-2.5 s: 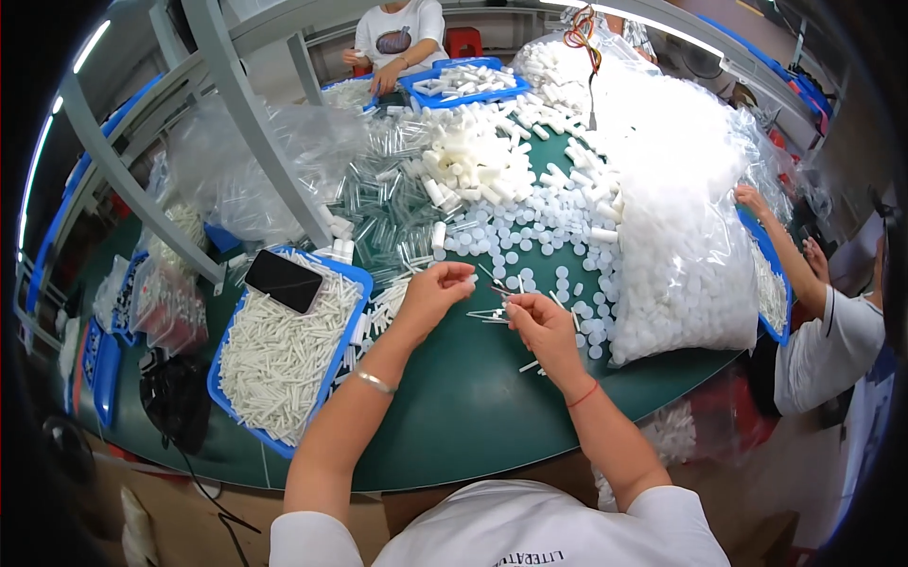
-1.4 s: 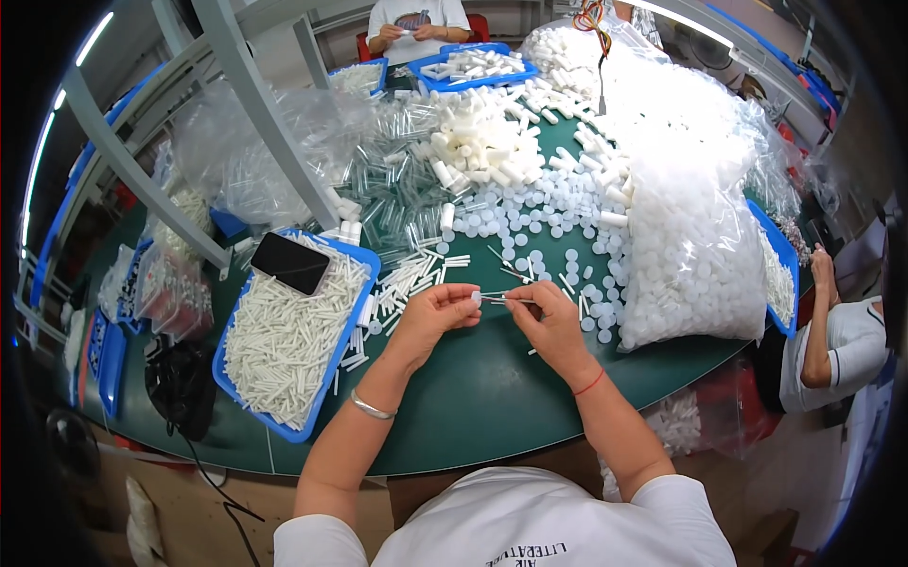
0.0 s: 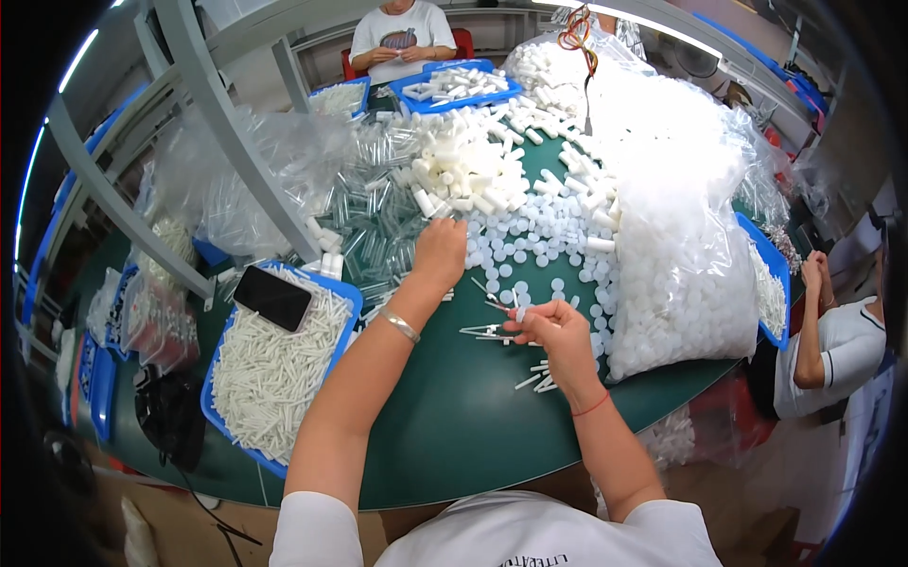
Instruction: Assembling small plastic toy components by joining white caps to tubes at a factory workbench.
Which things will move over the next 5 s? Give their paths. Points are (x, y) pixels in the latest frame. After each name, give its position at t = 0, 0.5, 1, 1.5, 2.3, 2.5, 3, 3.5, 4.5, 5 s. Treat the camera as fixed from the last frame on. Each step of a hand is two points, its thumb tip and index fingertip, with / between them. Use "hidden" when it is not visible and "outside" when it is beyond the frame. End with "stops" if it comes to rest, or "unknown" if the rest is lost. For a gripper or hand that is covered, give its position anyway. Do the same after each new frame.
white plastic tube: hidden hidden (501, 317) (460, 359) (465, 361) (463, 372) (466, 387) (474, 398) (491, 420) (635, 486)
thin white stick with pin: (518, 302) (536, 310) (526, 307) (480, 352) hidden hidden hidden hidden hidden hidden
left hand: (462, 243)/(462, 231) (490, 202)/(495, 197) (503, 322)/(504, 308) (449, 352)/(450, 349) (464, 376)/(462, 357) (457, 375)/(455, 362) (459, 369)/(473, 378) (461, 373)/(472, 402) (477, 377)/(505, 409) (572, 541)/(577, 558)
right hand: (527, 311)/(527, 312) (528, 314)/(523, 320) (523, 318)/(523, 305) (488, 357)/(483, 347) (481, 367)/(473, 345) (480, 376)/(470, 361) (469, 398)/(460, 371) (464, 387)/(440, 375) (497, 449)/(495, 390) (623, 498)/(642, 471)

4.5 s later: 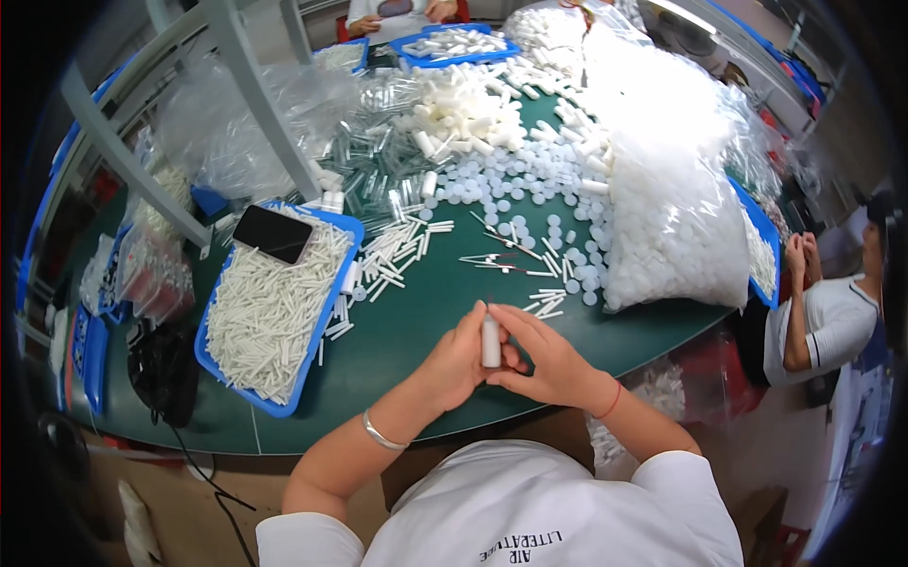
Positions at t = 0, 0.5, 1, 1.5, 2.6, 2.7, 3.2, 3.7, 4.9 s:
white plastic tube: (491, 343) (631, 432) hidden hidden hidden hidden hidden hidden hidden
thin white stick: hidden hidden hidden hidden (452, 271) (453, 273) (478, 288) (533, 228) (524, 247)
thin pin: hidden hidden hidden hidden (478, 267) (477, 267) (485, 287) (526, 220) (498, 253)
left hand: (475, 301)/(504, 334) (600, 420)/(603, 453) outside (444, 225)/(442, 225) (460, 275)/(463, 268) (460, 278)/(463, 272) (471, 293)/(469, 285) (491, 220)/(497, 208) (469, 266)/(473, 253)
right hand: (497, 374)/(496, 307) (620, 444)/(637, 418) (571, 313)/(571, 300) (486, 231)/(485, 229) (495, 273)/(495, 267) (494, 276)/(493, 267) (490, 294)/(478, 270) (535, 237)/(537, 229) (509, 257)/(504, 247)

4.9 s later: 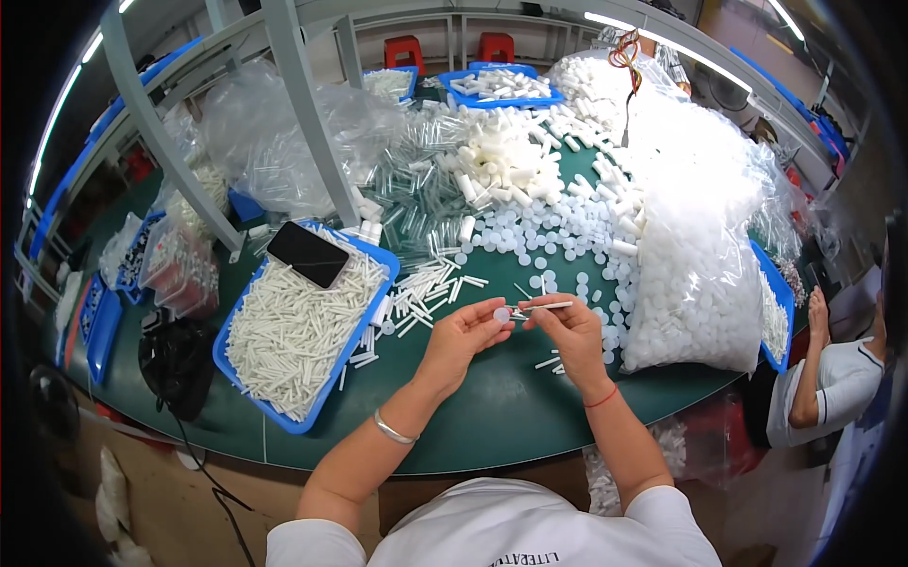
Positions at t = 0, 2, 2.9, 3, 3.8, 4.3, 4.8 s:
white plastic tube: hidden hidden (513, 324) (510, 325) (495, 378) (508, 367) (502, 390)
translucent round cap: (502, 315) (547, 306) hidden hidden hidden hidden hidden
thin pin: (528, 308) (543, 284) (516, 298) (512, 299) hidden hidden hidden
left hand: (499, 317)/(504, 303) (515, 198)/(519, 197) (513, 323)/(515, 314) (515, 330)/(514, 316) (504, 377)/(494, 351) (512, 384)/(510, 371) (516, 390)/(509, 393)
right hand: (538, 312)/(535, 302) (552, 295)/(543, 298) (532, 320)/(531, 312) (531, 321)/(530, 314) (519, 390)/(499, 357) (524, 379)/(517, 355) (507, 409)/(498, 365)

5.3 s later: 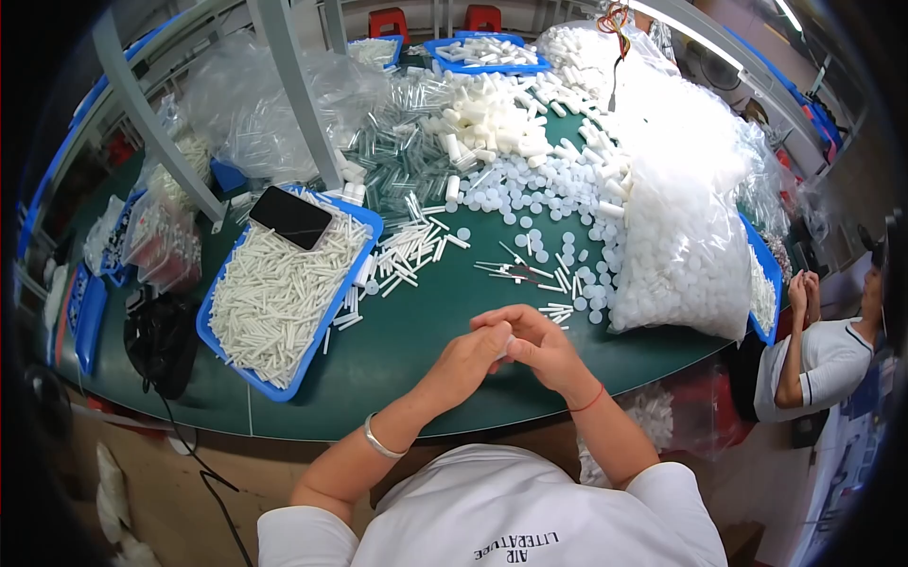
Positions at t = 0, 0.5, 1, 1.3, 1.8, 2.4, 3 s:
white plastic tube: (506, 344) (496, 360) (510, 364) (584, 406) hidden hidden hidden
thin pin: hidden hidden hidden hidden (503, 250) (503, 243) (487, 282)
left hand: (500, 325)/(505, 352) (493, 336)/(496, 368) (511, 331)/(526, 366) (560, 358)/(564, 380) (431, 260)/(424, 257) (446, 247)/(442, 241) (473, 287)/(476, 283)
right hand: (504, 347)/(491, 323) (508, 341)/(470, 329) (519, 387)/(523, 336) (576, 430)/(598, 378) (612, 431)/(621, 411) (513, 245)/(517, 245) (501, 288)/(502, 283)

